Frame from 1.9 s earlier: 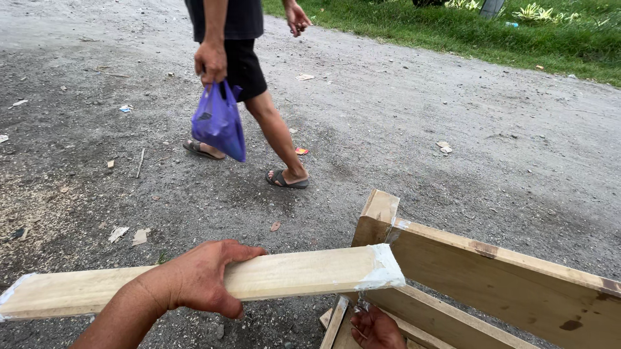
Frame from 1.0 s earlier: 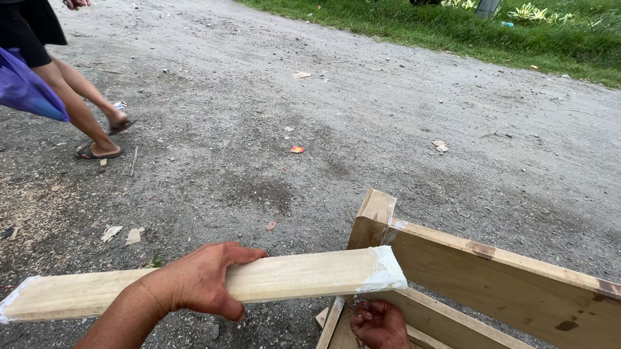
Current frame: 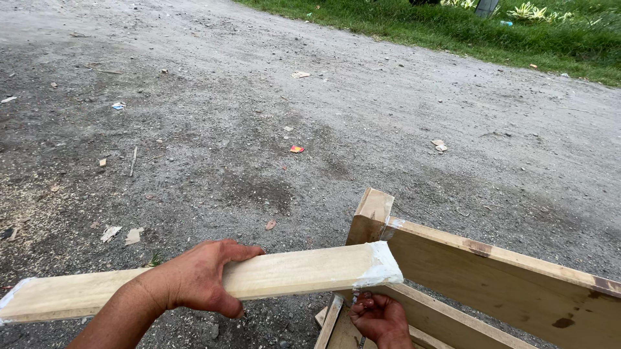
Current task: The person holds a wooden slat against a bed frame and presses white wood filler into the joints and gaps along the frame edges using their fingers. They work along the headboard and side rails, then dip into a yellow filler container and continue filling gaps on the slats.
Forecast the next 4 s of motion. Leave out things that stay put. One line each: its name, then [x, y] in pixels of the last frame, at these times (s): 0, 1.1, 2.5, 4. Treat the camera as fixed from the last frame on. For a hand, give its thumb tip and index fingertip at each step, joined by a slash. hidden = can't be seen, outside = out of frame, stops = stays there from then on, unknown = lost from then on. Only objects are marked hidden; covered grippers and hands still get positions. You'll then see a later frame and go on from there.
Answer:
pale wooden slat with white-coated ends: [199, 282] [201, 284] [160, 296] [176, 294]
left hand: [239, 314]/[265, 253] [239, 315]/[265, 253] [211, 325]/[239, 270] [226, 319]/[247, 269]
right hand: [368, 288]/[366, 286] [366, 291]/[358, 287] [385, 323]/[371, 293] [339, 312]/[337, 287]

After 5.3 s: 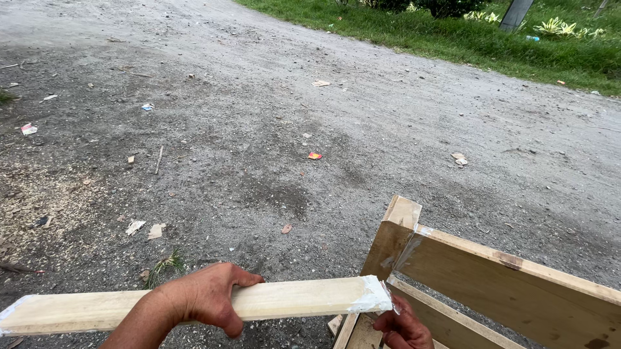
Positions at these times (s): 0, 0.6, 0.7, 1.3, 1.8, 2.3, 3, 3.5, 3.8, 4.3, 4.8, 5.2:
left hand: [230, 333]/[260, 292] [228, 330]/[257, 288] [226, 329]/[253, 284] [229, 326]/[255, 280] [226, 327]/[251, 282] [234, 325]/[255, 281] [240, 323]/[260, 279] [240, 324]/[258, 280] [235, 325]/[257, 280] [238, 331]/[258, 284] [241, 328]/[260, 280] [242, 326]/[263, 281]
right hand: [384, 326]/[384, 288] [388, 333]/[384, 297] [395, 333]/[384, 299] [379, 341]/[374, 302] [381, 328]/[376, 300] [381, 325]/[377, 295] [377, 339]/[371, 303] [371, 340]/[365, 306] [368, 337]/[379, 301] [365, 336]/[366, 310] [363, 339]/[347, 307] [359, 333]/[348, 307]

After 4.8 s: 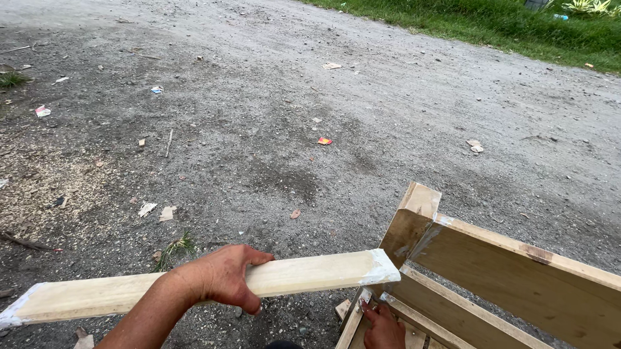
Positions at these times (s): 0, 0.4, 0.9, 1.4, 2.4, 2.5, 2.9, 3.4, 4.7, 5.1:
right hand: [371, 324]/[356, 293] [367, 318]/[357, 293] [378, 311]/[382, 281] [379, 326]/[375, 289] [373, 299]/[372, 293] [376, 301]/[372, 296] [370, 307]/[373, 297] [366, 297]/[364, 291] [362, 306]/[364, 294] [364, 303]/[369, 295]

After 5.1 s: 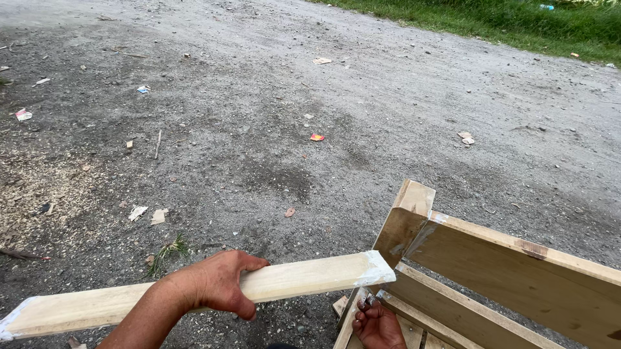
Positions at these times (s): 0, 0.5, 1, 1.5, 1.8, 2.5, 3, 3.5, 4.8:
pale wooden slat with white-coated ends: [199, 292] [195, 290] [188, 285] [188, 237] [208, 202] [274, 133] [313, 93] [370, 63] outside
left hand: [245, 318]/[264, 271] [242, 313]/[262, 267] [235, 311]/[256, 261] [231, 261]/[256, 221] [249, 227]/[273, 192] [305, 161]/[334, 158] [336, 123]/[363, 132] [374, 89]/[399, 107] outside
right hand: [361, 300]/[366, 292] [362, 291]/[353, 292] [352, 271]/[346, 273] [325, 264]/[323, 256] [314, 266]/[305, 250] [442, 306]/[432, 283] [512, 300]/[527, 267] [468, 287]/[485, 256] [465, 303]/[511, 310]

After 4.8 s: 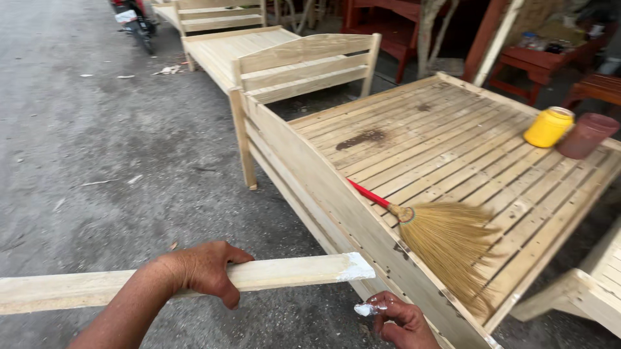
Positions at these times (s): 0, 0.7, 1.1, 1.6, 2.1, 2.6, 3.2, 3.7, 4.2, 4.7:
pale wooden slat with white-coated ends: [170, 280] [317, 197] [350, 186] [370, 182] [391, 183] [398, 186] [402, 188] [403, 188] [408, 193] [407, 217]
left hand: [230, 308]/[253, 275] [340, 236]/[366, 232] [355, 226]/[382, 231] [379, 224]/[404, 228] [397, 224]/[425, 232] [399, 223]/[428, 233] [402, 226]/[432, 237] [403, 226]/[431, 235] [407, 230]/[435, 242] [404, 250]/[434, 252]
right hand: [385, 331]/[367, 310] outside outside outside outside outside outside outside outside outside

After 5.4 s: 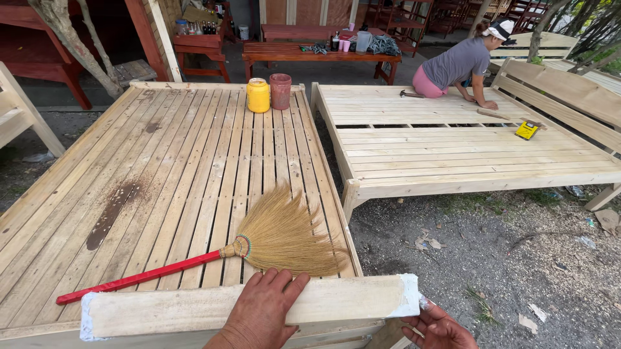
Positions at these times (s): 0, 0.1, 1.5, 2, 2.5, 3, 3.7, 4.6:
pale wooden slat with white-coated ends: [250, 304] [248, 304] [245, 295] [247, 286] [251, 287] [256, 288] [256, 288] [260, 292]
left hand: [295, 333]/[304, 274] [292, 329]/[303, 274] [282, 316]/[303, 268] [282, 308]/[303, 263] [284, 310]/[303, 265] [278, 314]/[304, 268] [277, 314]/[304, 270] [278, 320]/[304, 272]
right hand: [432, 323]/[411, 296] [431, 324]/[411, 298] [426, 310]/[414, 287] [432, 307]/[423, 310] [429, 308]/[426, 312] [436, 310]/[428, 313] [438, 306]/[421, 304] [445, 308]/[435, 304]

